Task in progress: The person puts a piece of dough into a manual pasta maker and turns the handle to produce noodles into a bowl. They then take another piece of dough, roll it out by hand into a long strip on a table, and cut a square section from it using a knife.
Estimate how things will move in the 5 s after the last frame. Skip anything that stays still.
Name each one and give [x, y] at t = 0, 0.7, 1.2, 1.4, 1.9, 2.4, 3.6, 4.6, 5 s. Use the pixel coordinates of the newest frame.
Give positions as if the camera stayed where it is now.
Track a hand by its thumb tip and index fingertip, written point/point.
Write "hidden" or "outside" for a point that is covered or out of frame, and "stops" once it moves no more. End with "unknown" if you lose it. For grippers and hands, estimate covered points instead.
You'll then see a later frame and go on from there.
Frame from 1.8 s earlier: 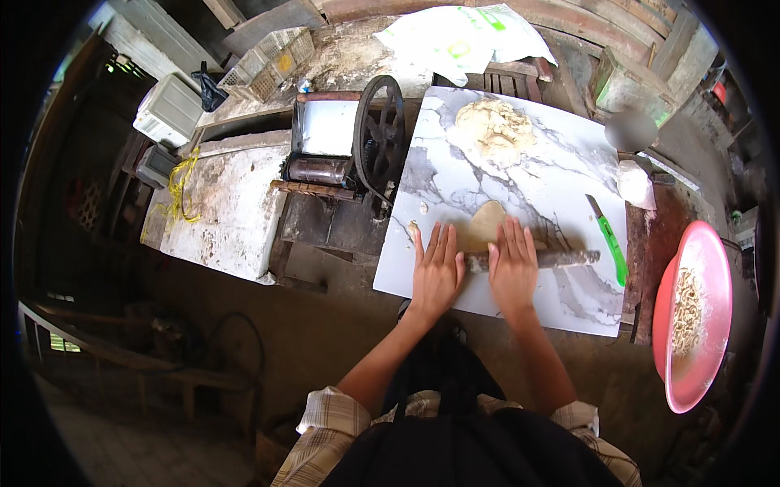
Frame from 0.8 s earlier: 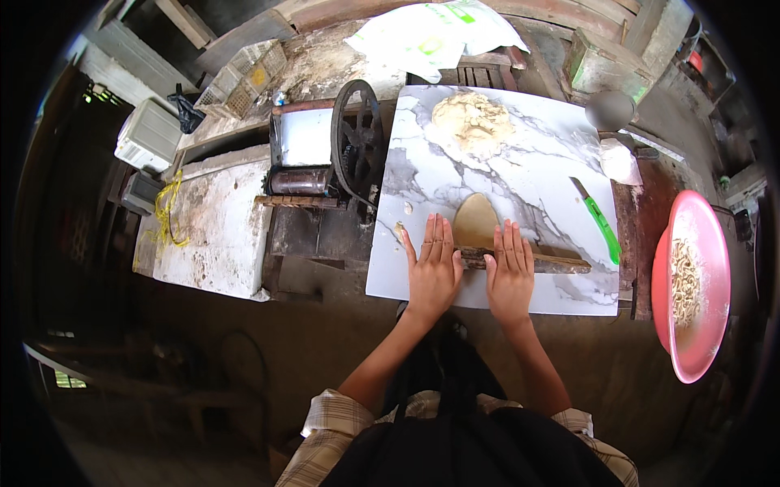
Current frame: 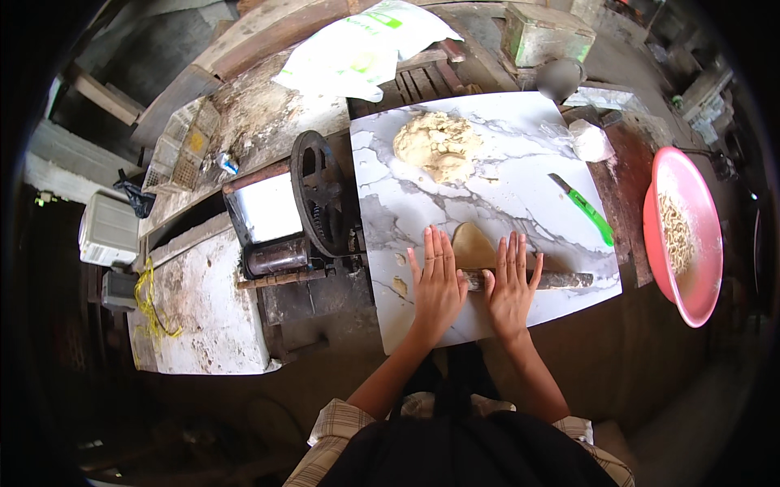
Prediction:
wooden rolling pin: [503, 280] [504, 266] [503, 265] [506, 249] [505, 243] [500, 257] [483, 275] [479, 266] [471, 234]
left hand: [459, 267]/[440, 232] [465, 238]/[455, 194] [463, 240]/[456, 195] [475, 187]/[466, 141] [462, 208]/[447, 168] [458, 240]/[443, 204] [458, 269]/[427, 247] [450, 253]/[411, 233] [431, 192]/[392, 172]
right hand: [488, 266]/[508, 236] [495, 239]/[520, 215] [488, 242]/[514, 219] [498, 199]/[524, 181] [486, 216]/[509, 191] [482, 240]/[501, 214] [472, 253]/[479, 230] [488, 230]/[497, 222] [477, 177]/[488, 166]

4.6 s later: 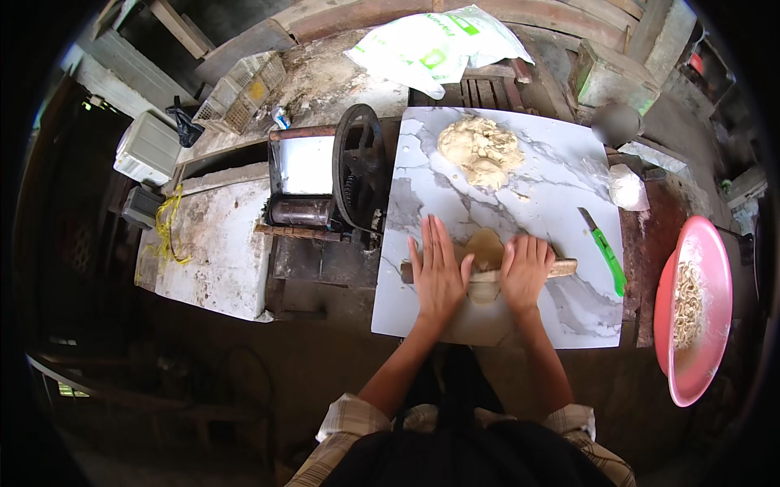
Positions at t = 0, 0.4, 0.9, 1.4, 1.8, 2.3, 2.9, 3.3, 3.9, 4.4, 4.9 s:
wooden rolling pin: [489, 273] [490, 240] [490, 261] [490, 257] [488, 262] [487, 254] [488, 271] [493, 252] [491, 260] [486, 275] [491, 271]
left hand: [464, 252]/[433, 221] [462, 189]/[430, 160] [470, 273]/[462, 246] [467, 227]/[452, 218] [464, 243]/[438, 214] [465, 232]/[439, 202] [471, 261]/[456, 226] [482, 219]/[470, 185] [479, 235]/[472, 201] [452, 270]/[463, 244] [477, 256]/[472, 247]
right hand: [507, 241]/[518, 236] [511, 188]/[524, 181] [514, 241]/[516, 245] [502, 220]/[513, 216] [501, 239]/[514, 218] [498, 230]/[524, 200] [509, 259]/[516, 241] [522, 232]/[530, 220] [516, 251]/[530, 237] [500, 300]/[513, 274] [524, 257]/[532, 264]

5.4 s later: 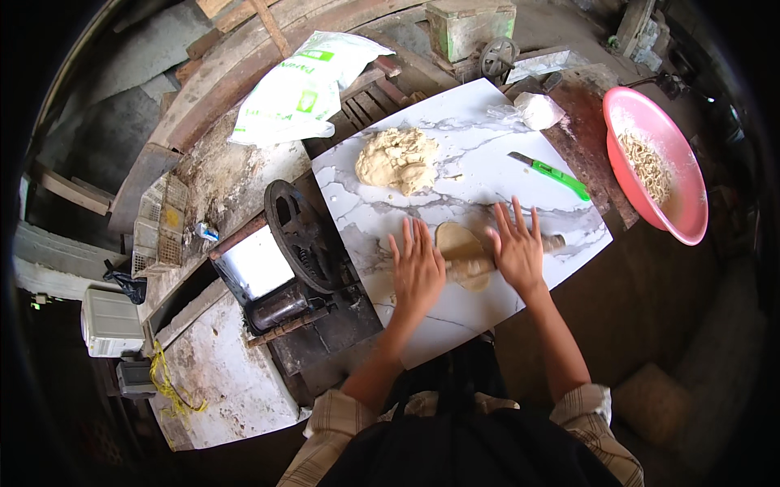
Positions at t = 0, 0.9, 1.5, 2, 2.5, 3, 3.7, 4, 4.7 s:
wooden rolling pin: [473, 264] [477, 261] [472, 260] [474, 263] [468, 253] [473, 254] [470, 253] [488, 279] [477, 234]
left hand: [437, 249]/[420, 220] [460, 280]/[454, 259] [470, 273]/[451, 256] [444, 238]/[412, 212] [427, 214]/[390, 191] [439, 213]/[404, 186] [434, 215]/[393, 191] [458, 293]/[446, 267] [422, 211]/[420, 207]
right hand: [488, 229]/[499, 203] [491, 264]/[500, 247] [480, 230]/[490, 236] [478, 225]/[489, 205] [468, 202]/[489, 175] [480, 204]/[499, 180] [476, 200]/[492, 178] [494, 269]/[501, 258] [487, 197]/[488, 183]

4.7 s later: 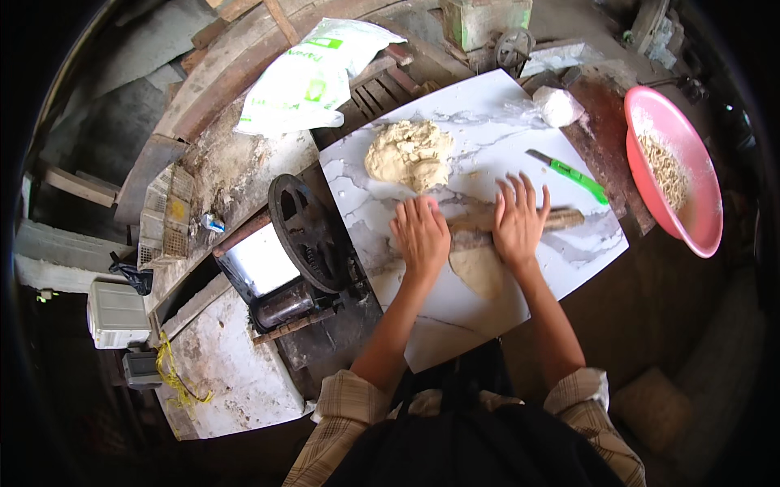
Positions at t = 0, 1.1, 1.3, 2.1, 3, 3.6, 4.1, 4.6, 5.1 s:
wooden rolling pin: [490, 235] [491, 248] [484, 228] [484, 222] [526, 187] [528, 193] [545, 172] stops
green utility knife: [570, 174] [570, 174] [570, 174] [570, 174] [570, 174] [546, 169] [543, 173] [512, 211] [503, 212]
left hand: [434, 208]/[431, 205] [457, 237]/[448, 231] [446, 213]/[434, 219] [445, 189]/[434, 193] [511, 183]/[511, 158] [535, 175]/[519, 159] [522, 162]/[493, 140] [462, 280]/[440, 264] [476, 287]/[450, 261]
right hand: [501, 196]/[503, 182] [502, 224]/[510, 230] [489, 199]/[496, 207] [477, 178]/[489, 161] [542, 215]/[555, 205] [548, 183]/[553, 165] [543, 183]/[541, 173] [501, 218]/[458, 227] [489, 225]/[450, 238]

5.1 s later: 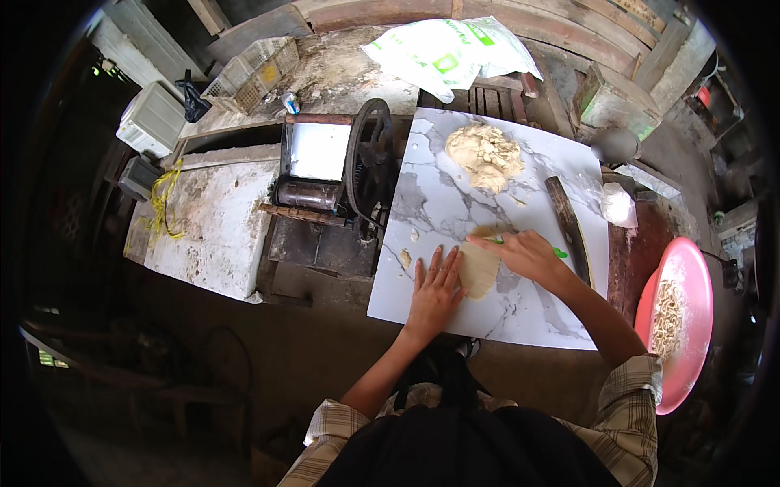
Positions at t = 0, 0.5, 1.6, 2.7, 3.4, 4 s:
green utility knife: [524, 246] [546, 250] [541, 250] [525, 253] [499, 270] [493, 305]
left hand: [463, 289]/[459, 253] [462, 289]/[456, 254] [485, 212]/[478, 203] [482, 252]/[484, 241] [485, 250]/[488, 240] [484, 257]/[493, 243]
right hand: [507, 250]/[472, 236] [534, 254]/[498, 241] [486, 226]/[491, 212] [526, 267]/[532, 242] [497, 292]/[510, 253] [488, 328]/[504, 291]

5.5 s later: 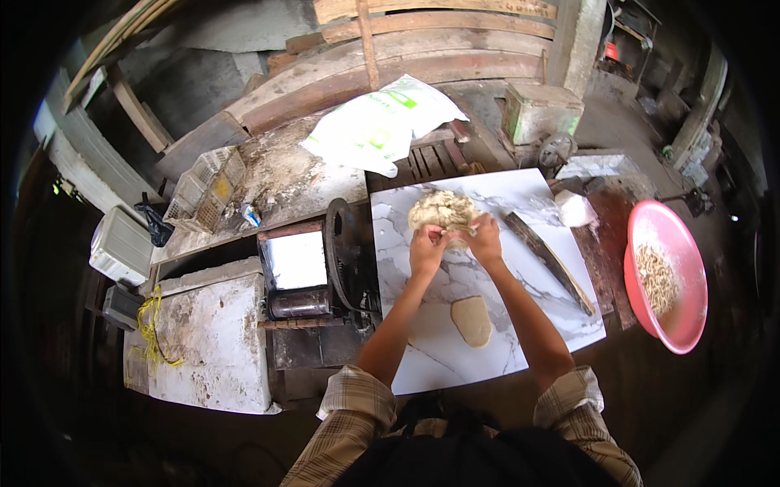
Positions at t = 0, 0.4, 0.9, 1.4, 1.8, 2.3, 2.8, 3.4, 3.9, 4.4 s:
green utility knife: hidden hidden [513, 295] [466, 315] [465, 318] [470, 349] [523, 314] [527, 301] hidden hidden
thin dough trimming: hidden hidden hidden hidden hidden hidden [431, 304] [463, 294] [450, 228] hidden
left hand: [450, 233]/[438, 230] [438, 247]/[424, 249] [440, 312]/[431, 313] [443, 323]/[449, 302] [444, 323]/[451, 304] [449, 326]/[452, 305] [453, 312]/[447, 302] [463, 292]/[460, 285] [453, 229]/[441, 226] [440, 252]/[429, 243]
right hand: [453, 234]/[473, 222] [479, 264]/[494, 246] [507, 303]/[514, 288] [475, 331]/[467, 294] [472, 332]/[464, 296] [475, 369]/[472, 332] [520, 324]/[528, 296] [488, 291]/[491, 270] [450, 231]/[455, 220] [480, 249]/[488, 237]

